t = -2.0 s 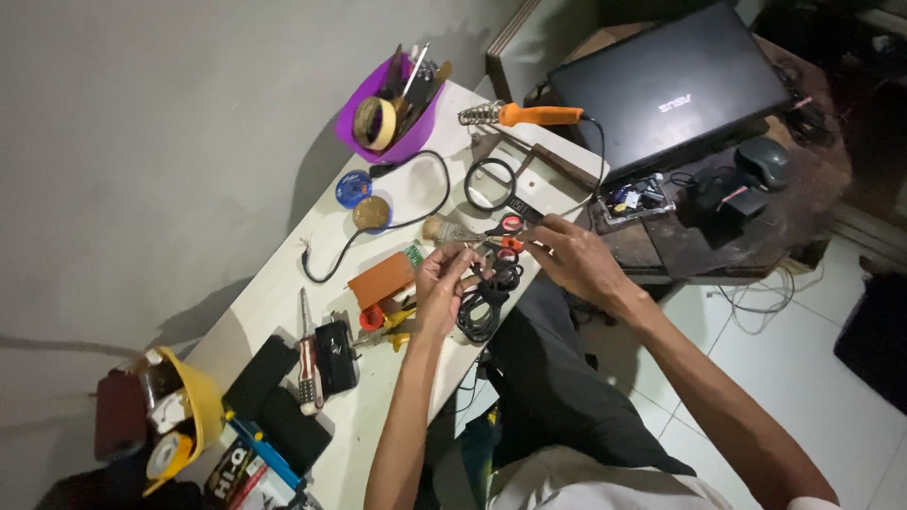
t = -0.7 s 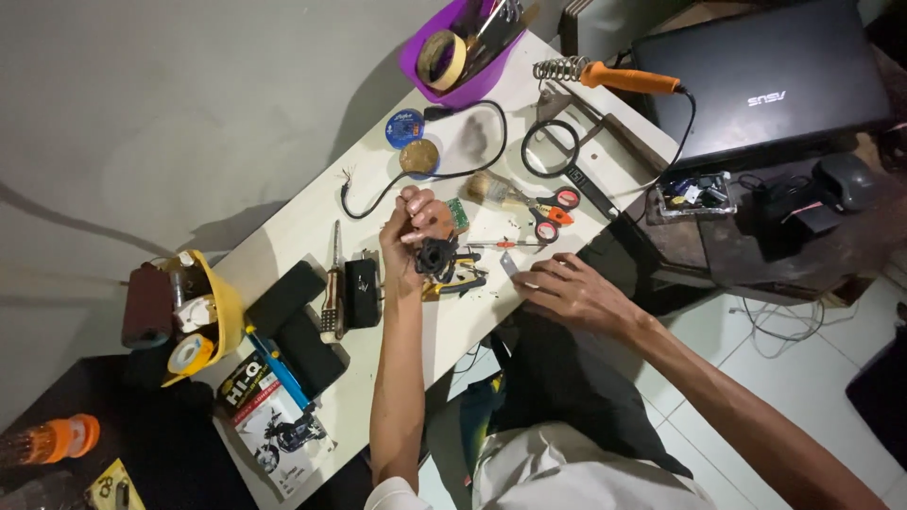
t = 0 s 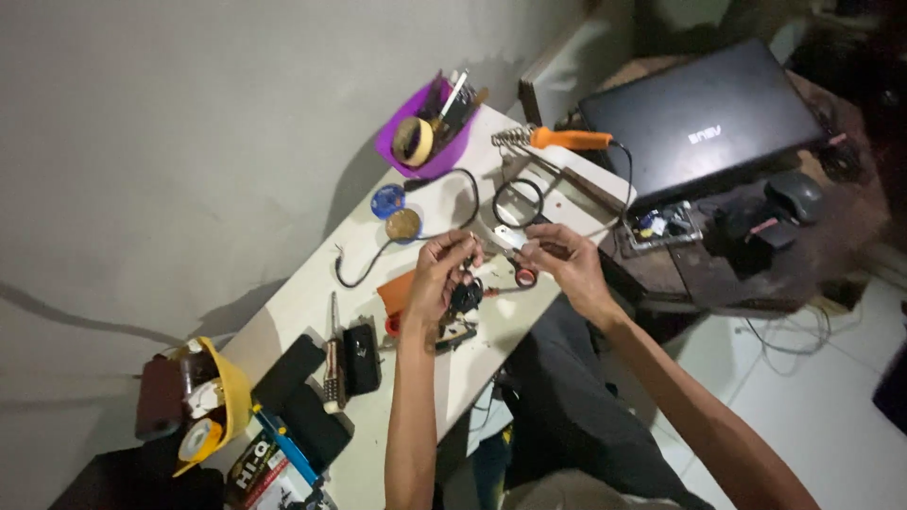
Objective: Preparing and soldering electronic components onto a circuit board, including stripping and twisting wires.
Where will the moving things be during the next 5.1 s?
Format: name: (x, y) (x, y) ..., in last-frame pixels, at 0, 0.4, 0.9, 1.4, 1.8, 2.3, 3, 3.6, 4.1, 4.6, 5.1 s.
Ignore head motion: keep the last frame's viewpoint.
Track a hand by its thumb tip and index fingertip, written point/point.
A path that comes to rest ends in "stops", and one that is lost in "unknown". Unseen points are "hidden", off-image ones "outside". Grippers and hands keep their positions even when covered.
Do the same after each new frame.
coiled black cable: (466, 295) (483, 310) (493, 309) stops
small silver cutter blade: (510, 237) (522, 237) (559, 255) (565, 253) (569, 268) (563, 286) (563, 285) (560, 273) (562, 277) (559, 271) (537, 273)
left hand: (474, 241)/(476, 238) (508, 265)/(505, 259) (543, 283)/(542, 276) (540, 279)/(538, 272) (540, 278)/(538, 271) (540, 278)/(538, 271) (539, 276)/(537, 270) (539, 276)/(537, 272) (536, 275)/(535, 270) (533, 274)/(534, 270) (529, 277)/(532, 271)
right hand: (521, 252)/(527, 233) (515, 254)/(516, 240) (558, 264)/(561, 259) (556, 272)/(564, 265) (553, 276)/(569, 252) (554, 266)/(558, 260) (553, 263)/(557, 262) (556, 274)/(564, 273) (549, 280)/(551, 259) (554, 274)/(555, 263) (545, 284)/(544, 281)

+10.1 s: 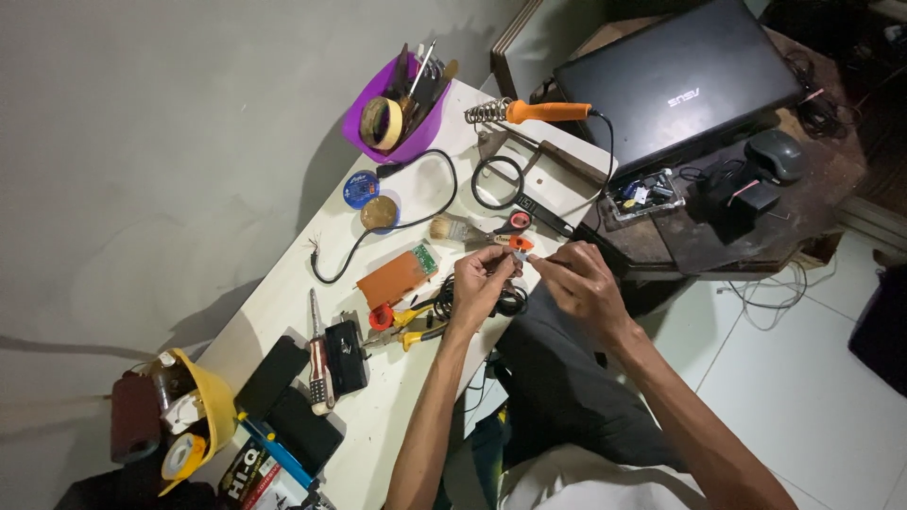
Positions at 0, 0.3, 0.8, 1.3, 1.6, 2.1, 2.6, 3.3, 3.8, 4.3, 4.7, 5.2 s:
small silver cutter blade: (523, 255) (522, 256) (519, 254) (520, 256) (523, 257) (523, 259) (521, 257) (522, 257) (519, 258) (531, 252) (531, 245) (546, 255)
right hand: (543, 269)/(532, 268) (541, 268)/(530, 270) (535, 268)/(526, 265) (539, 272)/(529, 269) (536, 272)/(529, 274) (536, 274)/(535, 280) (530, 273)/(531, 278) (537, 273)/(531, 274) (536, 272)/(526, 267) (538, 262)/(529, 261) (542, 252)/(541, 238) (538, 256)/(536, 248)

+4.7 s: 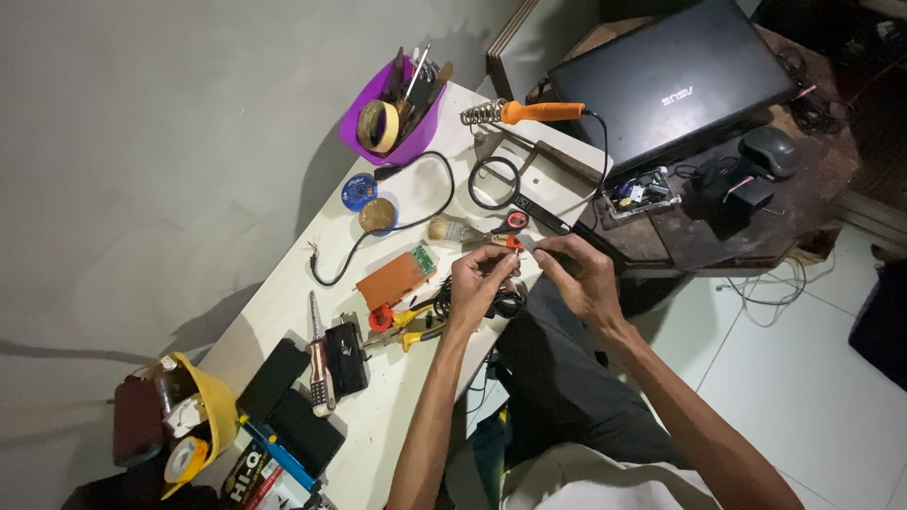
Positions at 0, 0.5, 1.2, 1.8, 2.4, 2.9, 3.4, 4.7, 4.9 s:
right hand: (539, 251)/(538, 237) (535, 255)/(533, 247) (532, 261)/(532, 261) (533, 266)/(533, 267) (528, 268)/(526, 268) (533, 268)/(527, 267) (528, 272)/(534, 278) stops

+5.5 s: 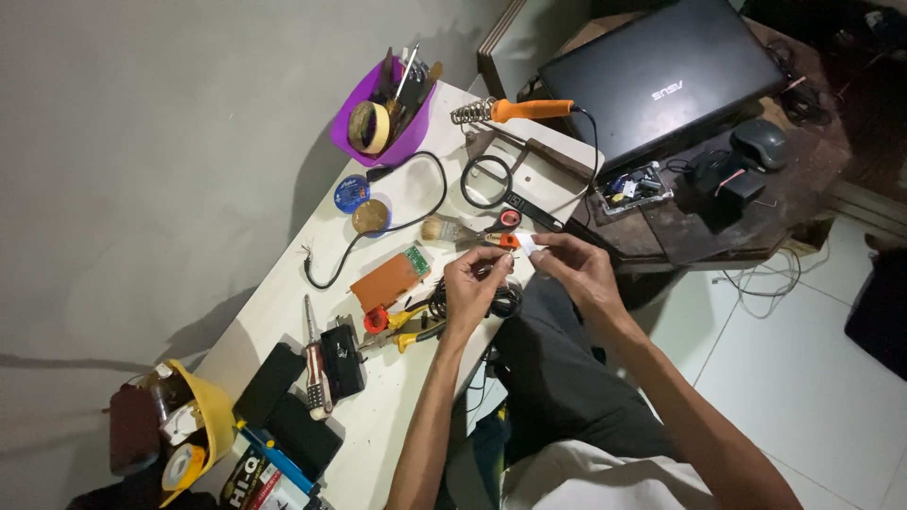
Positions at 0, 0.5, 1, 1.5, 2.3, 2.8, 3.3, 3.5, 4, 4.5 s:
right hand: (534, 258)/(536, 238) (524, 263)/(529, 245) (520, 261)/(520, 243) (520, 262)/(517, 242) (521, 262)/(523, 243) (522, 255)/(515, 239) (526, 256)/(515, 243) (522, 260)/(522, 243) (519, 265)/(524, 246) (520, 257)/(517, 240)

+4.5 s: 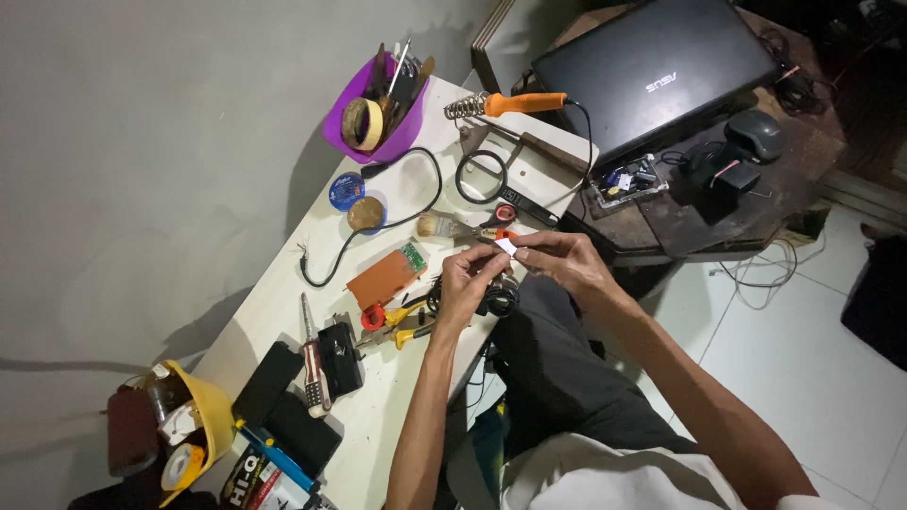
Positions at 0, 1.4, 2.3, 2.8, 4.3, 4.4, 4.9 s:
right hand: (515, 251)/(512, 234) (514, 263)/(516, 245) (510, 247)/(498, 235) (515, 249)/(507, 233) (509, 251)/(491, 248) (506, 252)/(491, 251) (515, 251)/(507, 234)

